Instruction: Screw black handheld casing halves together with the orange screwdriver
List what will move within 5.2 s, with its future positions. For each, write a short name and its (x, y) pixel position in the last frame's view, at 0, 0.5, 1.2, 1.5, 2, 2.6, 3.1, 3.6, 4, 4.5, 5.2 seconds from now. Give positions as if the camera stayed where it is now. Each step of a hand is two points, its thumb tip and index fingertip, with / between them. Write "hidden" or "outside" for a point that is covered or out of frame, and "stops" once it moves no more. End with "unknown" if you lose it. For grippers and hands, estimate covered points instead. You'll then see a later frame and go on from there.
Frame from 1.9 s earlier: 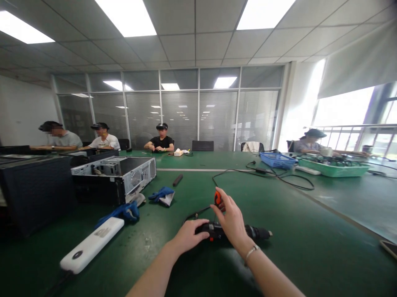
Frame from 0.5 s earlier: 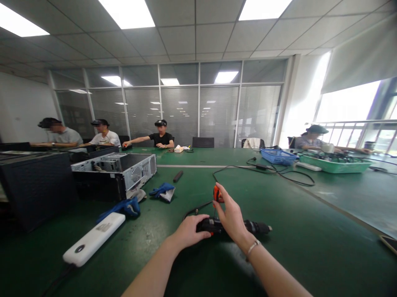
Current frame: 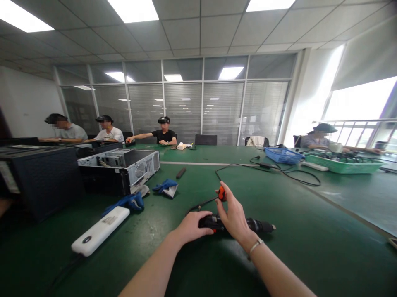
orange-handled screwdriver: (221, 198) (220, 198) (220, 196) (224, 194) (207, 204) (204, 203) (202, 204) stops
black casing half: (215, 220) (214, 219) (216, 220) (217, 220) (209, 220) (203, 220) stops
left hand: (214, 235)/(214, 215) (213, 231)/(214, 215) (213, 232)/(214, 215) (213, 232)/(214, 215) (214, 232)/(213, 223) (211, 229)/(213, 222) (210, 229)/(210, 224) (209, 229)/(209, 224) (208, 228)/(211, 224) (208, 228)/(211, 225) (209, 229)/(209, 227)
right hand: (220, 200)/(222, 182) (219, 200)/(221, 183) (219, 198)/(221, 181) (223, 197)/(228, 181) (210, 209)/(210, 192) (204, 207)/(201, 193) (204, 208)/(199, 192) stops

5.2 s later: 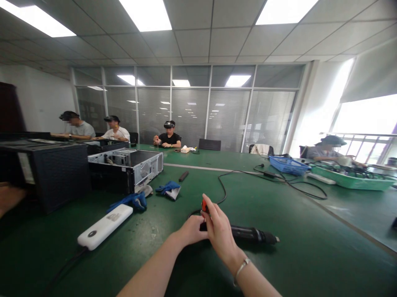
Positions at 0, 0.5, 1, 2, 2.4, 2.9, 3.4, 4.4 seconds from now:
orange-handled screwdriver: (204, 209) (205, 210) (205, 237) (226, 275) stops
black corded electric driver body: (239, 233) (240, 235) (233, 233) (243, 228) (253, 221) (300, 227) (334, 232) (342, 241)
black casing half: (204, 226) (204, 227) (227, 227) (226, 226) (239, 215) (280, 218) (318, 221) hidden
left hand: (210, 234)/(210, 232) (211, 234)/(212, 231) (211, 236)/(215, 227) (215, 239)/(217, 222) (211, 225)/(211, 209) (211, 233)/(214, 228) stops
right hand: (207, 215)/(203, 196) (208, 215)/(205, 197) (206, 243)/(195, 222) (238, 236)/(233, 225) (249, 223)/(247, 216) unknown

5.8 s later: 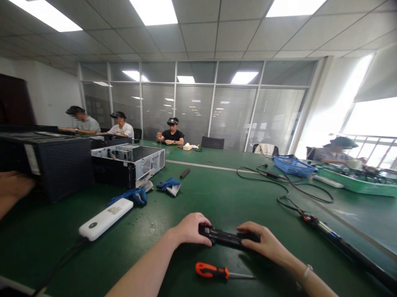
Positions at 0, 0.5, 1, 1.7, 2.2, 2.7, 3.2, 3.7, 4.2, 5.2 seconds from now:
black corded electric driver body: (345, 247) hidden hidden (235, 222) (236, 224) (234, 227) (232, 222) (230, 223) stops
black casing half: (227, 238) (227, 239) (227, 239) (226, 241) (226, 242) (222, 222) (219, 216) stops
left hand: (212, 249)/(212, 228) (212, 249)/(212, 228) (212, 251)/(213, 229) (212, 252)/(210, 233) (213, 254)/(211, 233) (211, 233)/(212, 213) (208, 223)/(210, 209) stops

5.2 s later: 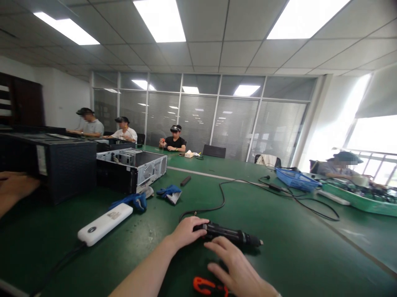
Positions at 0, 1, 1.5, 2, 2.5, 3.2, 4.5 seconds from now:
orange-handled screwdriver: (218, 290) (228, 218) (224, 223) stops
black corded electric driver body: (230, 235) (231, 235) (233, 242) stops
left hand: (206, 235)/(210, 222) (208, 237)/(212, 224) (211, 239)/(215, 226) stops
right hand: (213, 264)/(206, 247) (233, 221)/(234, 205) (228, 228)/(226, 213) (221, 231)/(217, 215) (223, 231)/(220, 215) (224, 234)/(220, 217) (226, 234)/(225, 214)

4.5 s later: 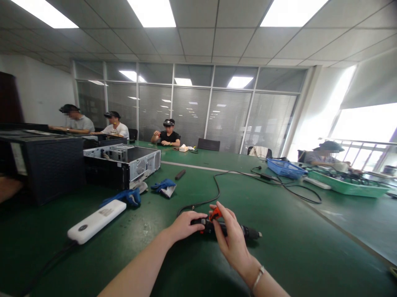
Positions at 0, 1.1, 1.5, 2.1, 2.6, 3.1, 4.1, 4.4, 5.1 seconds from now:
orange-handled screwdriver: (214, 214) (213, 215) (220, 210) (220, 204) (209, 198) (208, 202) stops
right hand: (218, 223)/(217, 205) (218, 223)/(215, 205) (222, 217)/(227, 200) (220, 209)/(226, 192) (210, 200)/(209, 183) (209, 205)/(210, 188) (212, 204)/(213, 187) (212, 203)/(214, 187) (209, 206)/(212, 189)

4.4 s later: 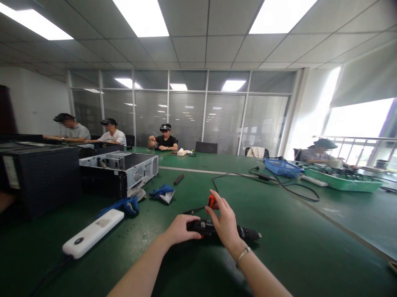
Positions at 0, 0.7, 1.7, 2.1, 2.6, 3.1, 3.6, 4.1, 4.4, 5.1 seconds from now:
orange-handled screwdriver: (212, 205) (209, 206) (212, 203) (203, 210) (199, 210) (194, 212) (196, 209) (194, 213) stops
black casing half: (210, 226) (207, 226) (208, 226) (203, 226) (198, 226) stops
left hand: (201, 238)/(203, 221) (202, 239)/(204, 223) (202, 239)/(203, 221) (203, 238)/(202, 228) stops
right hand: (211, 207)/(212, 191) (208, 210)/(210, 193) (211, 208)/(214, 192) (205, 217)/(207, 202) (200, 218)/(199, 201) (197, 216)/(193, 199) (198, 216)/(195, 197) (198, 218)/(195, 199) stops

